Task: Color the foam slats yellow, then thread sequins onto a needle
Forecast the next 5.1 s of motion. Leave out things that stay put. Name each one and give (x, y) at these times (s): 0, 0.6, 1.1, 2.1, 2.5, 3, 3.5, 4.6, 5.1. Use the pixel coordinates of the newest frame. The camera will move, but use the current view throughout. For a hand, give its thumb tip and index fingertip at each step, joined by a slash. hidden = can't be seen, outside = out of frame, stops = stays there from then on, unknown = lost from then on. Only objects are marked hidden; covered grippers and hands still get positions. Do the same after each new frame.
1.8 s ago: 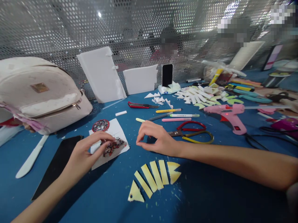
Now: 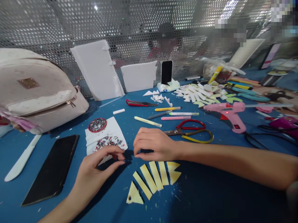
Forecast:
thin needle with thread: (130, 157) (130, 157) (130, 158) (132, 160) (130, 157) (131, 145) hidden (134, 145) hidden
left hand: (124, 160)/(122, 155) (122, 160)/(121, 155) (123, 159)/(122, 155) (127, 160)/(128, 160) (125, 155)/(129, 157) (129, 163)/(132, 166) (131, 164)/(133, 166) (138, 191)/(145, 191) (128, 167)/(133, 169)
right hand: (135, 154)/(137, 156) (135, 155)/(137, 155) (135, 156)/(137, 156) (134, 157)/(135, 157) (134, 164)/(134, 157) (139, 138)/(132, 141) (135, 166)/(130, 159) (135, 141)/(136, 142) (134, 155)/(130, 153)

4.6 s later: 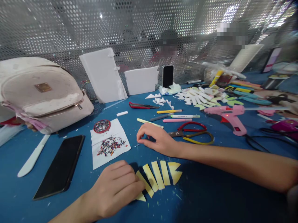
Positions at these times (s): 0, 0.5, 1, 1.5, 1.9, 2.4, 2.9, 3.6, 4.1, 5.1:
thin needle with thread: (137, 145) hidden hidden hidden hidden hidden hidden hidden hidden (134, 154)
left hand: (141, 187)/(147, 187) (132, 165)/(136, 167) (132, 160)/(134, 163) (116, 137)/(117, 138) (117, 137)/(120, 139) (119, 137)/(120, 139) (118, 138)/(119, 140) (120, 137)/(119, 139) (125, 145)/(123, 147) (124, 156)/(123, 150)
right hand: (138, 141)/(139, 143) (137, 154)/(134, 152) (137, 158)/(137, 157) (137, 152)/(137, 152) (138, 152)/(138, 151) (138, 152)/(139, 152) (138, 153)/(138, 152) (138, 153)/(138, 152) (138, 151)/(139, 150) (139, 151)/(140, 153)

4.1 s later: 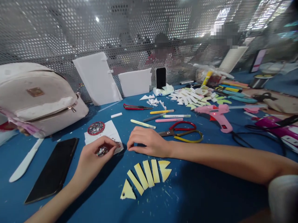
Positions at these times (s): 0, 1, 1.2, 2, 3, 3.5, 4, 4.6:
left hand: (116, 146)/(115, 148) (116, 157)/(115, 150) (115, 157)/(114, 150) (116, 157)/(116, 150) (116, 157)/(116, 149) (116, 156)/(117, 149) (117, 157)/(119, 151) (117, 157)/(120, 153)

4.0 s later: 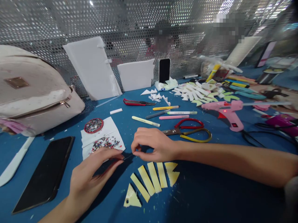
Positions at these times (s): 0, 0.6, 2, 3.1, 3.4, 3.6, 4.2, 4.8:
left hand: (120, 160)/(121, 154) (119, 160)/(122, 155) (120, 160)/(122, 156) (120, 160)/(122, 156) (118, 159)/(123, 156) (117, 159)/(123, 156) (121, 162)/(125, 161) (119, 159)/(122, 157)
right hand: (134, 152)/(135, 154) (136, 152)/(137, 154) (133, 154)/(135, 155) (133, 157)/(134, 157) (132, 157)/(131, 155) (132, 161)/(129, 154) (137, 123)/(138, 125) (132, 163)/(128, 157)

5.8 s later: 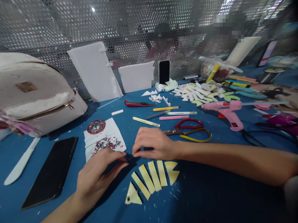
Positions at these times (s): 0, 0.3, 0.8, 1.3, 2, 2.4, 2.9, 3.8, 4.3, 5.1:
left hand: (124, 161)/(125, 156) (124, 162)/(125, 157) (125, 162)/(126, 156) (125, 162)/(127, 157) (124, 162)/(127, 157) (125, 162)/(127, 155) (128, 162)/(128, 152) (120, 158)/(114, 141) stops

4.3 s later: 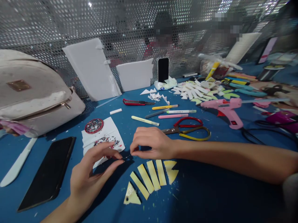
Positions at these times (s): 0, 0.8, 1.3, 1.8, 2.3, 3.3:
left hand: (118, 159)/(112, 142) (118, 160)/(113, 143) (120, 159)/(116, 144) (124, 158)/(120, 143) (119, 157)/(118, 145) (122, 114)/(134, 101)
right hand: (132, 154)/(133, 154) (131, 154)/(133, 154) (131, 154)/(133, 155) (130, 155)/(131, 156) (131, 153)/(133, 154) (147, 117)/(137, 115)

